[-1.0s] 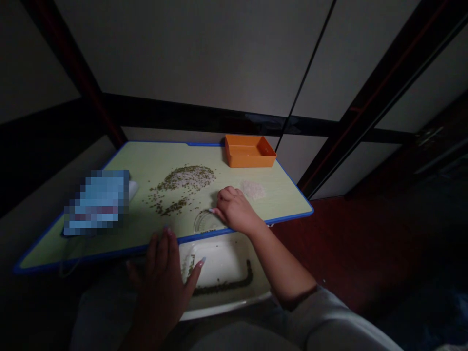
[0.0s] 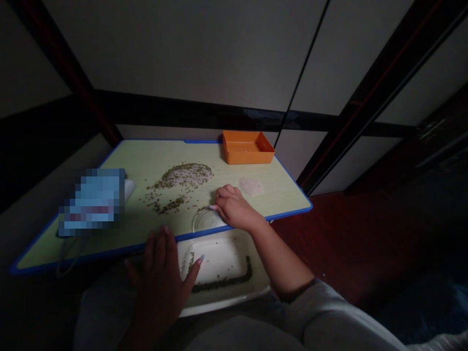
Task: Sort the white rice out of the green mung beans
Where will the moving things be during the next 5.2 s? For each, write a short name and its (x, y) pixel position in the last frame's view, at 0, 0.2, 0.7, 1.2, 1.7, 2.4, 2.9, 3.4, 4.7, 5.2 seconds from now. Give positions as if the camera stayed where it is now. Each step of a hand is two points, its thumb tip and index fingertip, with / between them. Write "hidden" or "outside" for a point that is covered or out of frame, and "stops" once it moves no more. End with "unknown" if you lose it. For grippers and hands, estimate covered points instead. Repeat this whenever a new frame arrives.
clear plastic lid: (206, 220) (207, 222) (209, 220) (223, 194) (215, 201) (213, 204) (209, 209) (212, 209) (216, 206) (222, 207)
right hand: (211, 208)/(216, 211) (211, 209)/(216, 212) (214, 208)/(218, 210) (235, 184)/(234, 195) (223, 191)/(227, 199) (221, 195)/(224, 202) (216, 200)/(223, 207) (218, 199)/(224, 206) (224, 194)/(226, 203) (226, 197)/(229, 202)

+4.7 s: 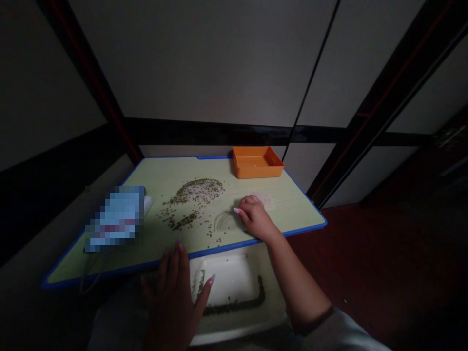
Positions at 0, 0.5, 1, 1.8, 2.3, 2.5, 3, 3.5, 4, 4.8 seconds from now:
clear plastic lid: (228, 221) (234, 223) (234, 229) (235, 230) (235, 231) (235, 230) (233, 231) (232, 230) (231, 233) (234, 227)
right hand: (235, 209)/(238, 218) (237, 212)/(240, 218) (238, 216)/(241, 222) (238, 218)/(242, 224) (238, 218)/(242, 224) (238, 218)/(243, 224) (236, 218)/(240, 224) (235, 217)/(239, 224) (234, 220)/(240, 226) (237, 214)/(241, 222)

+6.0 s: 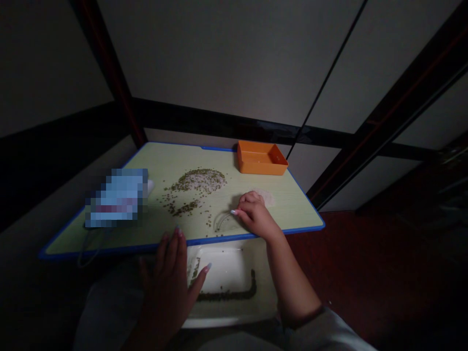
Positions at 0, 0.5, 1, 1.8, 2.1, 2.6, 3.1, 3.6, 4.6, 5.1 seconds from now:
clear plastic lid: (227, 222) (225, 219) (223, 220) (223, 217) (225, 215) (226, 213) (223, 215) stops

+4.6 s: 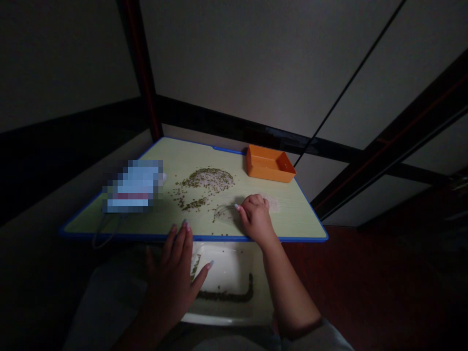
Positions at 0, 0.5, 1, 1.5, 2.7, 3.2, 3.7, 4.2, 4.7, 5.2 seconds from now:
clear plastic lid: (228, 214) (227, 215) (226, 214) (231, 213) (223, 218) (223, 224) stops
right hand: (238, 207)/(240, 214) (236, 207)/(239, 214) (235, 207)/(237, 214) (241, 206)/(243, 213) (231, 208)/(234, 213) (231, 214)/(234, 220) stops

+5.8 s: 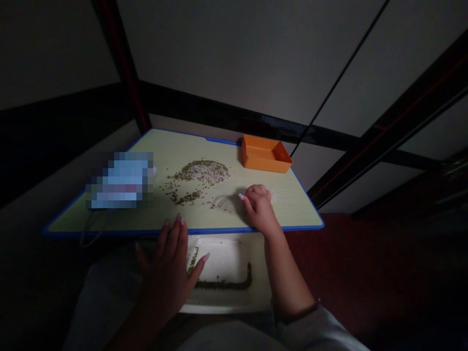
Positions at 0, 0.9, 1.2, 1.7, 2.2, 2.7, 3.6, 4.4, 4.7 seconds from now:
clear plastic lid: (230, 204) (239, 205) (238, 208) (239, 204) (243, 201) (240, 203) (233, 208) (227, 211) (232, 208)
right hand: (242, 196)/(243, 205) (248, 197)/(249, 202) (246, 198)/(248, 204) (248, 196)/(250, 201) (252, 194)/(253, 201) (250, 196)/(250, 202) (241, 199)/(243, 205) (238, 201)/(240, 210) (241, 199)/(244, 209)

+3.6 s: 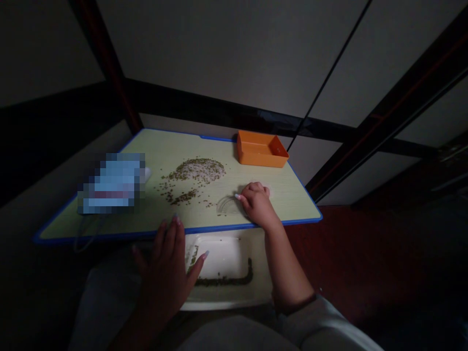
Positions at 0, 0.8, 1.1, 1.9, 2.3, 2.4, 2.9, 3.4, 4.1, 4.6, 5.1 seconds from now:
clear plastic lid: (230, 206) (223, 209) (228, 205) (231, 201) (231, 198) (230, 198) (229, 200) (230, 197) (227, 199) (225, 199) (224, 197)

